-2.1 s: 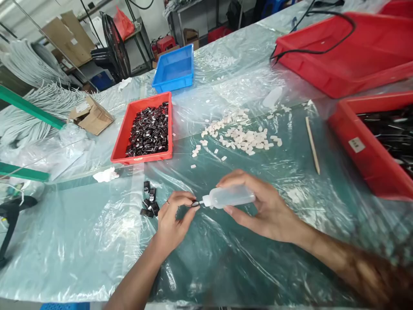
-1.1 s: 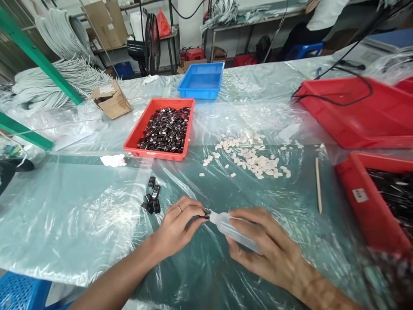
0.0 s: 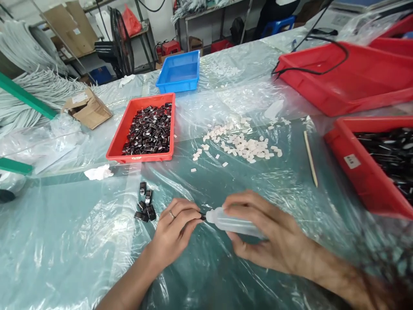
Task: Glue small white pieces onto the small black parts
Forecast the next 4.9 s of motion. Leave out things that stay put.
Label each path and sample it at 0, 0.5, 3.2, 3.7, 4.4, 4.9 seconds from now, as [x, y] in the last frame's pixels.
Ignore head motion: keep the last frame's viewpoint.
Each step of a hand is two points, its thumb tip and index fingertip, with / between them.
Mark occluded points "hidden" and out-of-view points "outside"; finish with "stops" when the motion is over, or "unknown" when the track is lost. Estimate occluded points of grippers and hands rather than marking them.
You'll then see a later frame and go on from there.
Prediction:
translucent glue bottle: [234, 223] [222, 178] stops
small black plastic part: [202, 217] [196, 215] hidden [187, 212] [180, 220] [181, 215]
left hand: [200, 218]/[202, 219] [192, 215]/[199, 212] unknown
right hand: [232, 227]/[223, 220] [222, 187]/[221, 172] unknown

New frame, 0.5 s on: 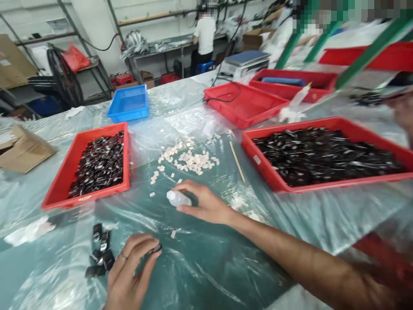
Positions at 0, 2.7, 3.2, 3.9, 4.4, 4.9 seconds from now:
small black plastic part: [156, 249] hidden [148, 248] [145, 259] [143, 254] [146, 254]

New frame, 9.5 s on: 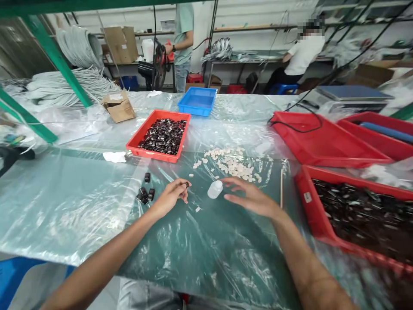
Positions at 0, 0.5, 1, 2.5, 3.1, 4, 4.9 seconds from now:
translucent glue bottle: [215, 189] [208, 196] [210, 196] [214, 200] [221, 179] [222, 183] [211, 198]
small black plastic part: [187, 185] [188, 193] [189, 193] [193, 199] [193, 197] [189, 196] [185, 191]
left hand: [185, 184]/[192, 188] [191, 195]/[194, 194] [191, 196]/[194, 194] [193, 200]/[198, 199] [190, 202]/[196, 194] [192, 199]/[191, 197] [187, 196]/[189, 193]
right hand: [225, 193]/[223, 184] [209, 202]/[206, 191] [210, 202]/[207, 186] [216, 203]/[210, 193] [221, 186]/[222, 175] [235, 185]/[229, 175] [215, 204]/[207, 192]

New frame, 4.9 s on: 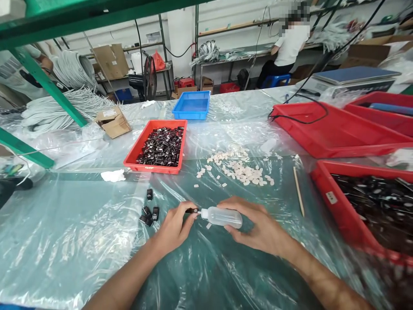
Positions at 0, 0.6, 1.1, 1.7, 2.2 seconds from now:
translucent glue bottle: [223, 217] [225, 220] [228, 219] [230, 218] [227, 190]
small black plastic part: [192, 210] [193, 214] [198, 216] [199, 215] [189, 211]
right hand: [228, 223]/[217, 211] [230, 225]/[219, 213] [233, 224]/[222, 213] [232, 223]/[222, 211] [230, 200]/[228, 179]

